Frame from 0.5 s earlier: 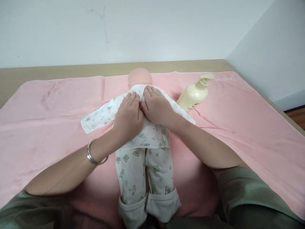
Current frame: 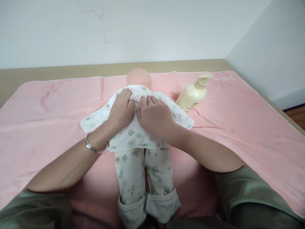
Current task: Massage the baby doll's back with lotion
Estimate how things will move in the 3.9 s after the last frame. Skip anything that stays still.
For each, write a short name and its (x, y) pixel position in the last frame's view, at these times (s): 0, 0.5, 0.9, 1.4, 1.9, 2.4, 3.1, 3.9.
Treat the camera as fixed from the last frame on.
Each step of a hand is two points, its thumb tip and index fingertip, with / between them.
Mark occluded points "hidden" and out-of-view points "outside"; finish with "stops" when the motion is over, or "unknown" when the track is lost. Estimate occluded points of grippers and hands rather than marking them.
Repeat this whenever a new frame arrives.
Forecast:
left hand: (130, 99)/(134, 91) (138, 106)/(138, 96) (134, 97)/(135, 95) (139, 108)/(138, 96) (133, 98)/(137, 96) (137, 107)/(139, 96) (133, 100)/(135, 91) (133, 100)/(134, 90)
right hand: (139, 109)/(142, 96) (146, 96)/(144, 95) (141, 107)/(143, 93) (143, 98)/(142, 89) (138, 110)/(136, 97) (141, 101)/(139, 90) (139, 101)/(142, 87) (139, 102)/(142, 87)

